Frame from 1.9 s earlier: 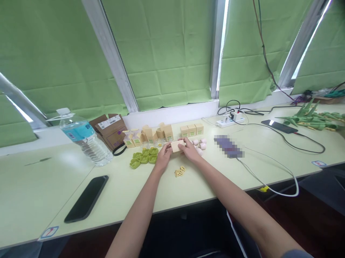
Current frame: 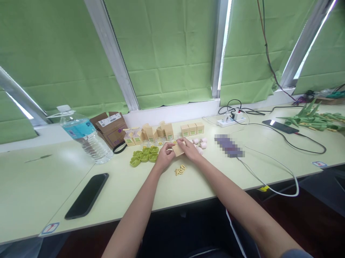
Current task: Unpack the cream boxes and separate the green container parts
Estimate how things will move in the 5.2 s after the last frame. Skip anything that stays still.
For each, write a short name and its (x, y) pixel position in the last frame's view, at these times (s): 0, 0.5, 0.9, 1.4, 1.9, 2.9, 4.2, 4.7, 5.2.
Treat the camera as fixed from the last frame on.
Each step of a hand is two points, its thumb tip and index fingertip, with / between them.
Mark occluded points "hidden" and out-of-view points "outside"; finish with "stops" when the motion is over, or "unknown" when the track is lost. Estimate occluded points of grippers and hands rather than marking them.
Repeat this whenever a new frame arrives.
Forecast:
left hand: (175, 153)/(174, 146) (173, 154)/(175, 147) (170, 154)/(173, 147) (166, 147)/(166, 143) (165, 145)/(163, 141) (173, 147)/(172, 142) (177, 150)/(174, 141) (177, 151)/(175, 142) (178, 152)/(174, 144)
right hand: (179, 141)/(177, 143) (179, 139)/(176, 146) (181, 137)/(177, 145) (180, 139)/(175, 145) (171, 152)/(170, 147) (176, 143)/(178, 140) (176, 144)/(175, 141) (179, 140)/(176, 142) (179, 140)/(176, 143)

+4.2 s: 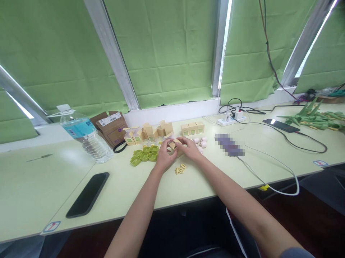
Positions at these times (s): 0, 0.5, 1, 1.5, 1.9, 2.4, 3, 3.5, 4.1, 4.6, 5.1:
left hand: (178, 150)/(175, 140) (178, 150)/(176, 141) (178, 151)/(174, 144) (178, 150)/(173, 145) (178, 150)/(174, 143) (178, 149)/(174, 140) (178, 149)/(174, 138) (178, 150)/(175, 138) (177, 149)/(173, 136) (175, 148)/(167, 135) (175, 148)/(166, 135)
right hand: (176, 143)/(175, 140) (179, 139)/(176, 141) (180, 139)/(177, 143) (179, 139)/(177, 140) (179, 140)/(179, 136) (178, 145)/(175, 143) (179, 144)/(175, 143) (180, 144)/(176, 144) (181, 138)/(178, 139) (185, 134)/(182, 135) (187, 134)/(185, 136)

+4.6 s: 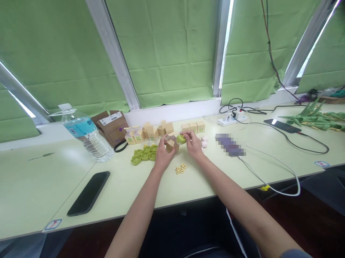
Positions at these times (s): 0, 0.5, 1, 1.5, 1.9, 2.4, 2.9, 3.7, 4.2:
small jar with green lid: (181, 139) (183, 141) (182, 146) (181, 154) stops
right hand: (186, 134)/(183, 134) (187, 134)/(185, 136) (183, 138)/(179, 138) (177, 143)/(175, 149) (176, 145)/(176, 152) (176, 145)/(177, 152) (175, 145)/(178, 154) (177, 145)/(179, 152) (178, 146)/(179, 151)

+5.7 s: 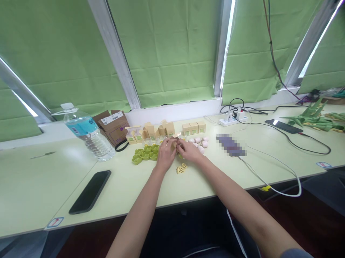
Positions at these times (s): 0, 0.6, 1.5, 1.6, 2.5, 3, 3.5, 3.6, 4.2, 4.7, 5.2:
cream cardboard box: (174, 144) (174, 144) (175, 144) (175, 144) (174, 145) (174, 144) (168, 144) (167, 144) (164, 142) (163, 140) (166, 140)
small jar with green lid: (181, 156) (182, 154) hidden hidden (183, 156) (182, 153) (188, 148) (187, 148) (185, 148) stops
left hand: (176, 148)/(177, 141) (177, 147)/(175, 140) (179, 147)/(174, 136) (179, 147)/(175, 136) (177, 150)/(176, 137) (177, 149)/(175, 136) (172, 149)/(170, 135) (171, 147)/(167, 135) (160, 138)/(156, 133) (161, 140)/(159, 136) (163, 140)/(157, 137)
right hand: (178, 146)/(176, 147) (179, 145)/(177, 144) (181, 143)/(179, 142) (181, 143)/(179, 142) (180, 146)/(177, 147) (180, 143)/(178, 142) (186, 138)/(185, 139) (186, 137)/(186, 139) (185, 138)/(184, 139) stops

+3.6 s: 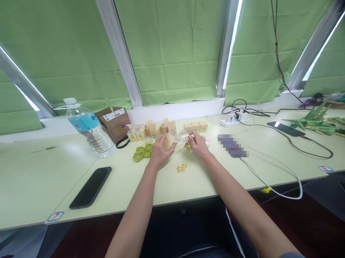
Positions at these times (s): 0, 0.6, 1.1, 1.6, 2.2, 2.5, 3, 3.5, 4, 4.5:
cream cardboard box: (169, 142) (165, 140) (165, 139) (167, 138) (169, 139) (168, 137) (174, 117) (181, 120) (179, 123) (180, 126)
small clear plastic packet: (183, 137) (182, 137) (181, 138) (181, 138) (182, 138) (183, 138) (181, 139) (179, 140) stops
left hand: (172, 146)/(168, 133) (162, 136)/(158, 131) (163, 138)/(161, 134) (164, 138)/(159, 135) (167, 138)/(162, 140) (165, 137)/(160, 137) (172, 118)/(168, 119) (179, 119)/(178, 119) (176, 122)/(176, 122) (176, 127)/(176, 128)
right hand: (188, 136)/(187, 138) (186, 137)/(185, 138) (186, 137)/(185, 139) (186, 138)/(185, 139) (186, 138)/(185, 139) (186, 138)/(185, 140) (185, 140)/(183, 142) (183, 141)/(181, 141) stops

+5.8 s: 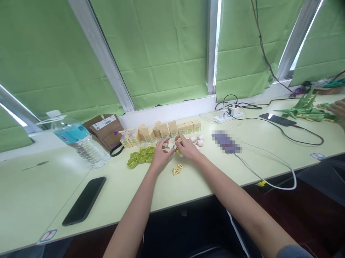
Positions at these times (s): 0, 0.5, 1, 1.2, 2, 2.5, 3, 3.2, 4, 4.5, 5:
small clear plastic packet: (172, 144) (171, 147) (172, 147) (172, 146) (174, 135) hidden hidden hidden hidden hidden hidden
left hand: (176, 149)/(170, 139) (174, 151)/(171, 144) (172, 150)/(173, 144) (172, 149)/(174, 146) (175, 134)/(176, 133) (186, 133)/(187, 134) (185, 137)/(187, 137) (186, 136)/(188, 134) (170, 142)/(172, 142) (180, 149)/(181, 146) (177, 146)/(178, 147)
right hand: (176, 142)/(175, 142) (169, 150)/(173, 149) (173, 147)/(173, 142) (173, 146)/(173, 142) (176, 148)/(177, 152) (176, 150)/(178, 153) (178, 151)/(178, 153) (177, 151)/(177, 153) (175, 143)/(177, 147) (177, 139)/(177, 141) (176, 139)/(175, 141)

